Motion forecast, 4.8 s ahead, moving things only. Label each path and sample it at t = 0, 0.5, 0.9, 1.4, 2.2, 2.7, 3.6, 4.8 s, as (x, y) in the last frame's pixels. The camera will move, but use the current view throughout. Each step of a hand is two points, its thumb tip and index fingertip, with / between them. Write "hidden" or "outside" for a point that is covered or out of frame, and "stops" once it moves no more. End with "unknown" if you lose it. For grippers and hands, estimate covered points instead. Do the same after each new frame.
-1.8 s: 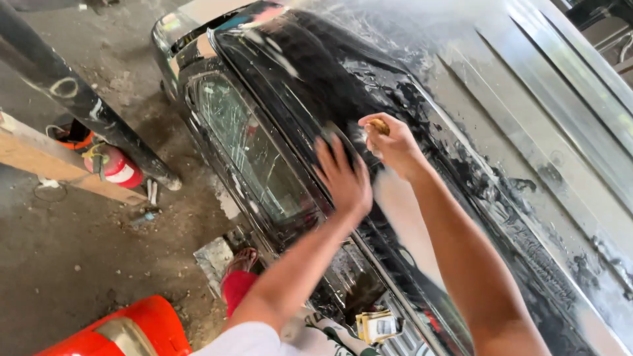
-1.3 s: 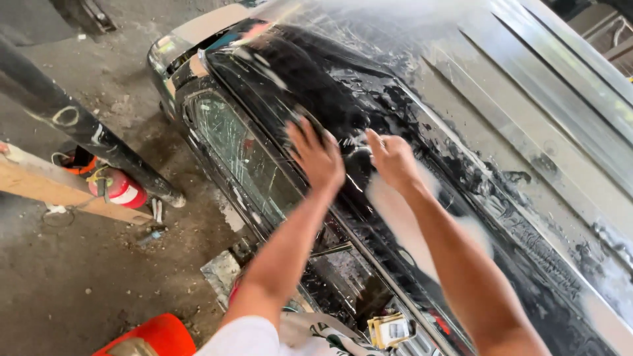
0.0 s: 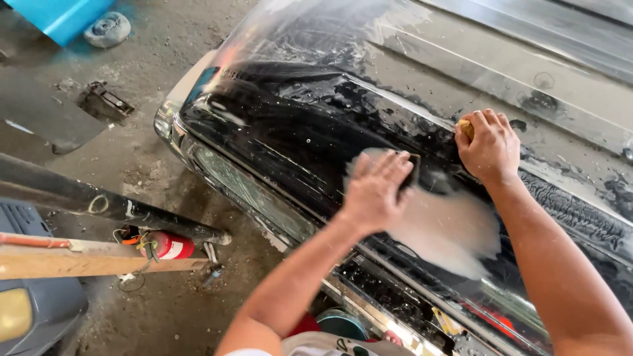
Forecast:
black sanding pad: (401, 171) (342, 128) (328, 119) (310, 107) hidden hidden hidden (217, 116)
left hand: (414, 192)/(412, 162) (347, 143)/(354, 127) (350, 141)/(357, 128) (316, 119)/(318, 98) (307, 113)/(311, 93) (310, 105)/(308, 86) (328, 128)/(313, 97) (227, 118)/(213, 103)

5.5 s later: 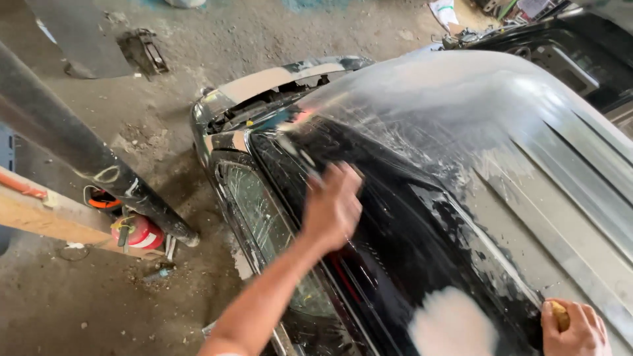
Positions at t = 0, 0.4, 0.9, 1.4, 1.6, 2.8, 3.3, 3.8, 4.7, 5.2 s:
yellow sponge: (559, 315) (554, 310) hidden hidden hidden outside outside outside outside outside
black sanding pad: (346, 179) (356, 171) hidden hidden hidden hidden hidden hidden hidden hidden
left hand: (351, 198)/(353, 176) (362, 194)/(357, 165) (452, 224)/(450, 197) (492, 275)/(496, 257) (533, 348)/(522, 330) outside outside outside outside outside
right hand: (547, 305)/(548, 302) (545, 306)/(546, 307) (551, 301)/(551, 293) (535, 260)/(512, 267) (570, 293)/(538, 312) outside outside outside outside outside

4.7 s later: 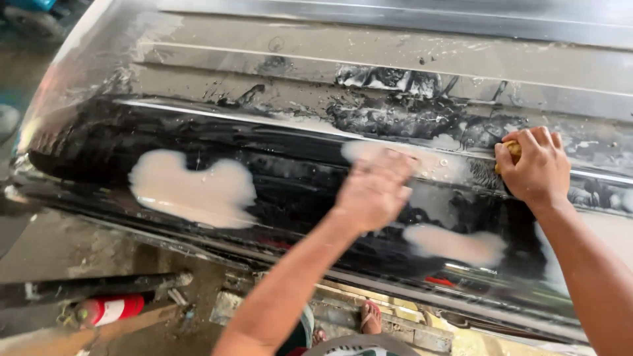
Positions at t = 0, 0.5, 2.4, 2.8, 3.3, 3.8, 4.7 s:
yellow sponge: (511, 152) (505, 150) hidden (497, 146) (502, 150) (503, 148) (314, 169)
black sanding pad: hidden hidden hidden (311, 153) hidden hidden (297, 151)
left hand: (401, 187)/(400, 157) (379, 182)/(382, 154) (383, 180)/(376, 154) (343, 168)/(339, 146) (402, 175)/(395, 148) (384, 167)/(375, 152) (278, 154)/(286, 138)
right hand: (502, 146)/(508, 143) (495, 147)/(501, 142) (475, 137)/(474, 126) (487, 153)/(498, 144) (494, 152)/(501, 145) (497, 150)/(497, 143) (316, 181)/(294, 146)

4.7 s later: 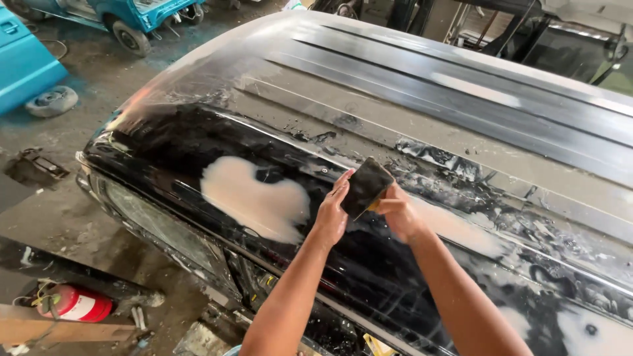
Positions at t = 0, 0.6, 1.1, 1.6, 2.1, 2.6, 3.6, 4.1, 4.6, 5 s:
yellow sponge: (376, 205) (228, 153) (214, 143) (216, 140) (211, 142) (211, 141) (387, 107) (418, 104) (244, 114) (226, 125)
black sanding pad: (365, 187) (465, 213) (383, 134) (330, 81) (334, 87) (330, 85) hidden hidden (352, 111) (349, 110)
left hand: (348, 184)/(357, 174) (237, 157)/(223, 148) (223, 146)/(208, 136) (224, 145)/(210, 131) (223, 144)/(208, 133) (221, 147)/(207, 134) (380, 114)/(382, 112) (418, 106)/(406, 112) (251, 116)/(242, 114) (234, 122)/(224, 119)
right hand: (376, 215)/(363, 182) (454, 221)/(458, 214) (425, 147)/(409, 127) (321, 87)/(320, 82) (328, 92)/(325, 83) (328, 92)/(324, 82) (389, 135)/(389, 134) (394, 134)/(392, 122) (351, 118)/(348, 108) (349, 114)/(341, 106)

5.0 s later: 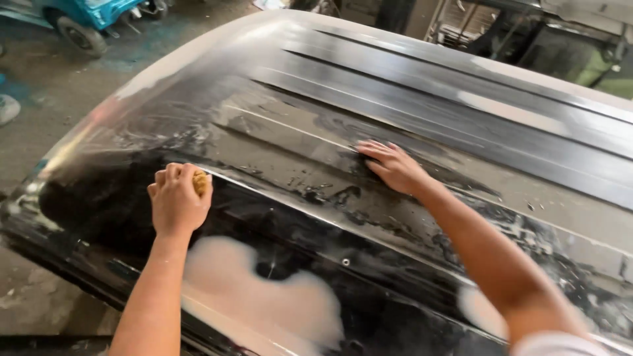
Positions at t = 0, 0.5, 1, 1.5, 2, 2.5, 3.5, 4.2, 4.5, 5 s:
yellow sponge: (199, 183) (203, 173) (202, 176) (203, 174) (204, 178) (200, 177) (201, 173) stops
black sanding pad: (368, 154) (333, 129) (300, 124) (327, 138) (317, 132) (300, 115) (263, 87) (249, 82) (268, 95) (243, 100)
right hand: (369, 160)/(356, 147) (331, 141)/(318, 130) (296, 131)/(285, 119) (321, 141)/(308, 130) (313, 140)/(304, 127) (295, 125)/(291, 109) (261, 99)/(257, 84) (242, 94)/(237, 79) (265, 103)/(256, 91) (250, 101)/(235, 95)

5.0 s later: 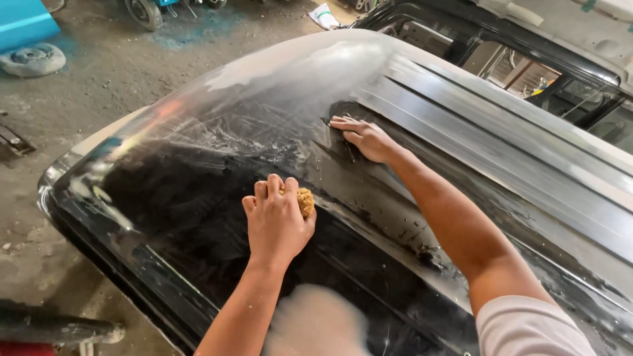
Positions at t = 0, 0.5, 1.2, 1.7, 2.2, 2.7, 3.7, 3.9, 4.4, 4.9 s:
black sanding pad: (341, 128) (335, 115) (391, 160) (386, 157) (387, 157) (412, 150) (410, 153) (379, 152) (353, 158) (491, 254)
right hand: (350, 131)/(333, 121) (344, 126)/(331, 113) (391, 162)/(369, 147) (392, 163)/(368, 146) (391, 160)/(369, 144) (403, 157)/(393, 138) (406, 162)/(394, 143) (377, 159)/(365, 141) (344, 175)/(335, 150) (471, 259)/(460, 225)

